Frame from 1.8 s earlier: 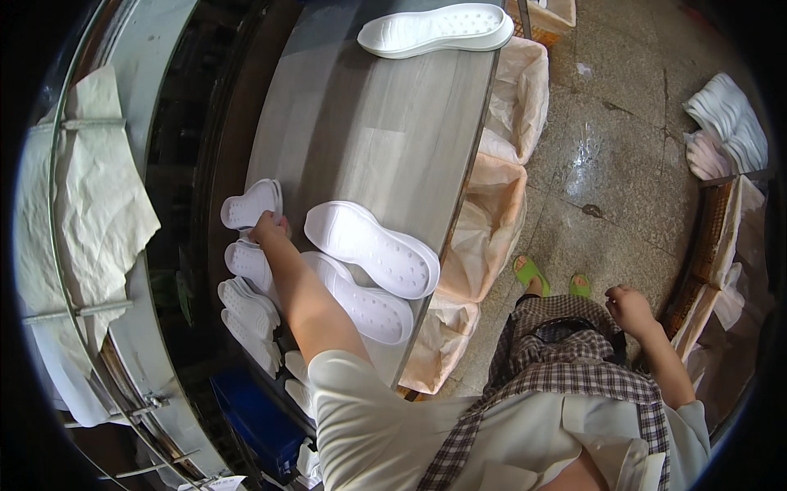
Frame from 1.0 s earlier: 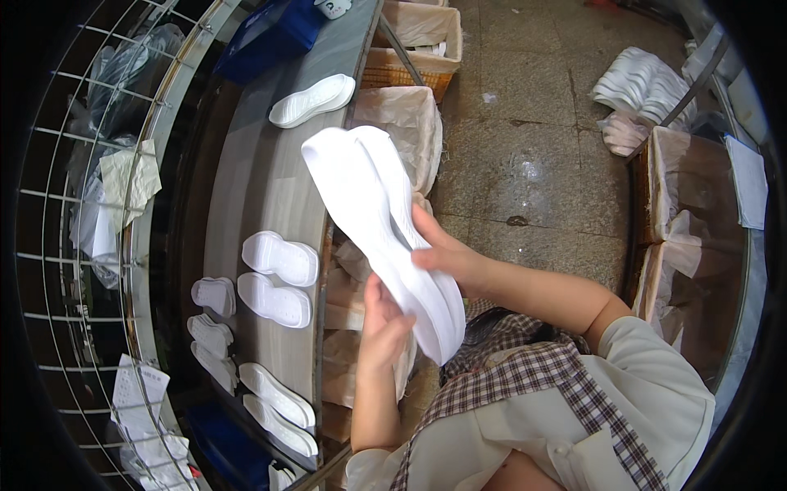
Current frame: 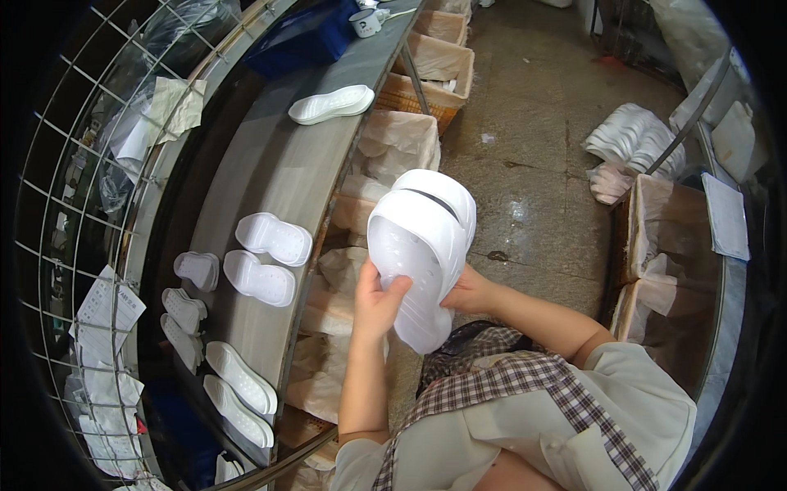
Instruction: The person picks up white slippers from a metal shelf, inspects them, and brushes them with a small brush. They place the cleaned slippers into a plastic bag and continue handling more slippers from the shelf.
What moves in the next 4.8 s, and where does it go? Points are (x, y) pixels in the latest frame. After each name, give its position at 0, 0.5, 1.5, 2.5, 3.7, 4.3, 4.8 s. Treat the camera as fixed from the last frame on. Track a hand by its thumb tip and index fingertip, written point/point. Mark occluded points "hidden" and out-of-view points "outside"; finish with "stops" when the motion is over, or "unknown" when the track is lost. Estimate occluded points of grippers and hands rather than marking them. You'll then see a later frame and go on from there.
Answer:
pair of white slipper soles: (421, 252) (431, 256) (383, 253) (368, 265) (263, 232) stops
pair of white slipper soles: (197, 269) (197, 269) (197, 269) (197, 269) (199, 272) (292, 238) (378, 239)
left hand: (408, 279)/(388, 242) (410, 276)/(389, 240) (390, 269)/(356, 252) (347, 288)/(369, 254) (201, 287)/(207, 292) (286, 306)/(282, 274) (350, 235)/(367, 217)
right hand: (430, 306)/(413, 248) (437, 300)/(417, 255) (440, 295)/(420, 250) (452, 258)/(422, 231) (424, 307)/(423, 297) (368, 235)/(347, 230) (414, 231)/(383, 211)

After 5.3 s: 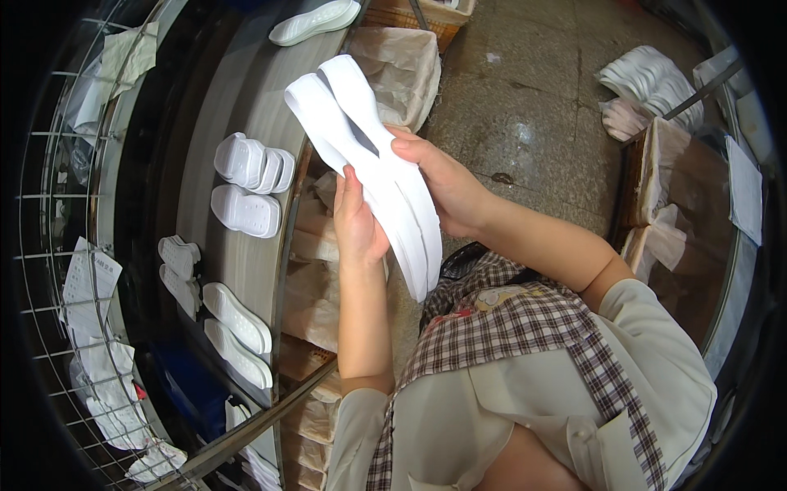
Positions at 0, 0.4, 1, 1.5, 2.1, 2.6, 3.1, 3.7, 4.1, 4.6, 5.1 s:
pair of white slipper soles: (366, 174) (360, 173) (350, 174) (367, 168) (365, 166) (361, 165) (378, 153) (307, 231) (230, 234) (234, 210) (234, 210)
left hand: (351, 167)/(365, 147) (353, 177)/(350, 153) (369, 185)/(359, 158) (375, 191)/(360, 161) (377, 187)/(360, 159) (366, 185)/(368, 162) (316, 202)/(338, 160) (302, 234)/(321, 195) (226, 243)/(216, 241) (206, 254)/(205, 264) (186, 269)/(187, 262)
right hand: (394, 143)/(358, 135) (416, 175)/(370, 153) (423, 206)/(380, 163) (444, 212)/(398, 167) (442, 176)/(409, 167) (422, 219)/(406, 167) (515, 117)/(456, 113) (421, 184)/(378, 193) (460, 195)/(452, 208) (422, 235)/(420, 237) (367, 284)/(367, 278)

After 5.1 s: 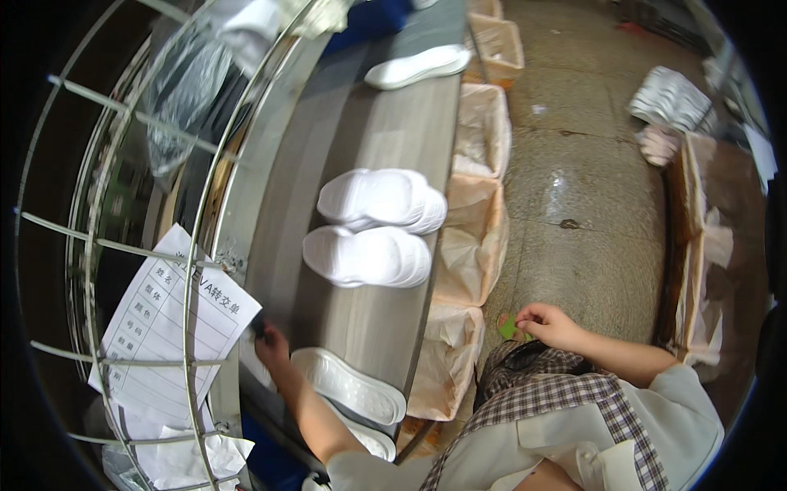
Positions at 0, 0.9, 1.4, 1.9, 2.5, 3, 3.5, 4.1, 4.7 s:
pair of white soles with black treads: (256, 362) (632, 473) (563, 469) (558, 473) outside outside outside outside outside
left hand: (260, 331)/(260, 323) (567, 449)/(553, 410) (521, 419)/(536, 405) (519, 427)/(535, 411) (528, 466)/(517, 435) (528, 473)/(518, 438) (533, 476)/(546, 450) outside/(496, 475) (515, 457)/(528, 438)
right hand: (520, 326)/(517, 322) (629, 425)/(590, 420) (575, 412)/(543, 428) (567, 419)/(538, 433) (573, 473)/(557, 451) (573, 489)/(564, 459) (585, 465)/(567, 462) (628, 464)/(593, 450) (564, 488)/(556, 457)

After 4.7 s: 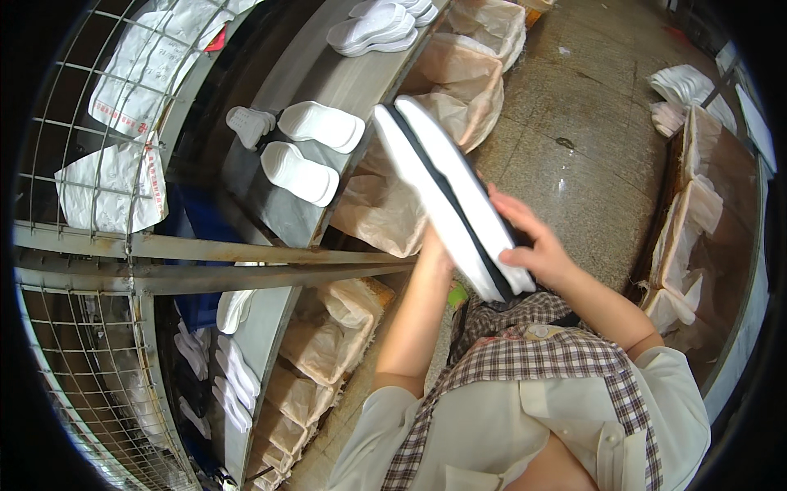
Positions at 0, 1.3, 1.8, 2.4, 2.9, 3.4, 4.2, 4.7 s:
pair of white soles with black treads: (453, 200) (311, 116) stops
pair of white soles with black treads: (250, 125) (250, 125) (244, 125) (406, 65) (529, 194) (506, 221) (504, 222) (491, 180)
left hand: (454, 185)/(471, 176) (249, 137)/(244, 153) (252, 147)/(248, 140) (375, 118)/(383, 104) (498, 165)/(503, 157) (501, 203)/(513, 197) (496, 206)/(511, 198) (474, 181)/(476, 161)
right hand: (511, 247)/(501, 194) (502, 243)/(500, 237) (473, 282)/(480, 276) (528, 167)/(524, 153) (574, 164)/(535, 155) (542, 183)/(505, 192) (538, 183)/(502, 192) (523, 187)/(506, 160)

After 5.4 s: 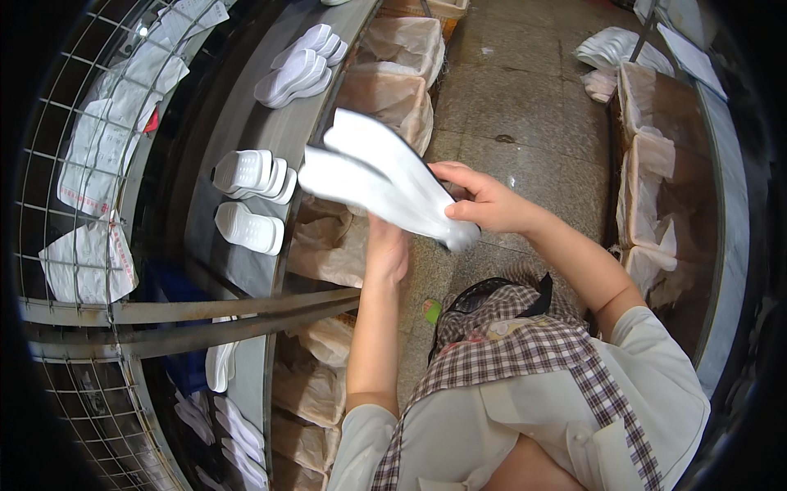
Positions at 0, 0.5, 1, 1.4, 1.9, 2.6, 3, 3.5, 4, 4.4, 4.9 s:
pair of white soles with black treads: (384, 178) (383, 209) (412, 191) (385, 198) (425, 210) (413, 223) (398, 229) (386, 239) (280, 236) (239, 226) (240, 228)
left hand: (403, 203)/(401, 186) (390, 209)/(407, 195) (354, 218)/(367, 188) (385, 196)/(408, 179) (414, 225)/(360, 208) (395, 235)/(349, 226) (381, 243)/(338, 237) (358, 246)/(318, 245) (285, 245)/(248, 256) (222, 229)/(226, 225) (284, 283)/(272, 261)
right hand: (453, 208)/(421, 170) (438, 253)/(437, 216) (524, 173)/(469, 164) (458, 235)/(436, 185) (434, 234)/(423, 206) (421, 234)/(408, 215) (405, 242)/(393, 225) (376, 241)/(361, 201) (395, 241)/(379, 186) (463, 260)/(453, 245) (423, 279)/(417, 274)

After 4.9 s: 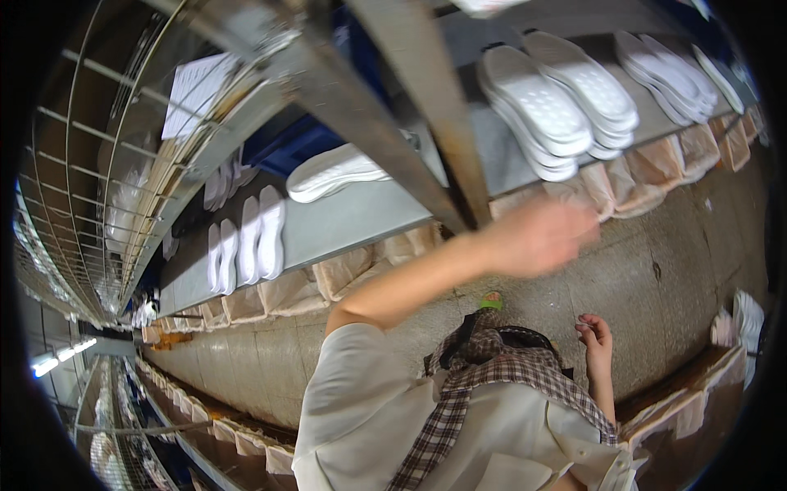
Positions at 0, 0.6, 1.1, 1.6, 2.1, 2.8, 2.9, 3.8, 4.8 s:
stack of three white slipper soles: (234, 172) (234, 172) (234, 172) (249, 159) (202, 234) (233, 376) (226, 374) (218, 370) (218, 363)
left hand: (572, 241)/(588, 212) (288, 240)/(285, 229) (255, 168)/(257, 162) (280, 128)/(289, 125) (218, 240)/(228, 229) (251, 367)/(268, 357) (252, 345)/(273, 344) (247, 333)/(270, 340) (252, 347)/(264, 335)
right hand: (583, 328)/(583, 318) (478, 343)/(478, 336) (412, 411)/(414, 407) (333, 374)/(337, 371) (312, 365)/(320, 359) (259, 393)/(273, 364) (242, 392)/(261, 364) (225, 378)/(242, 362) (236, 380)/(251, 372)

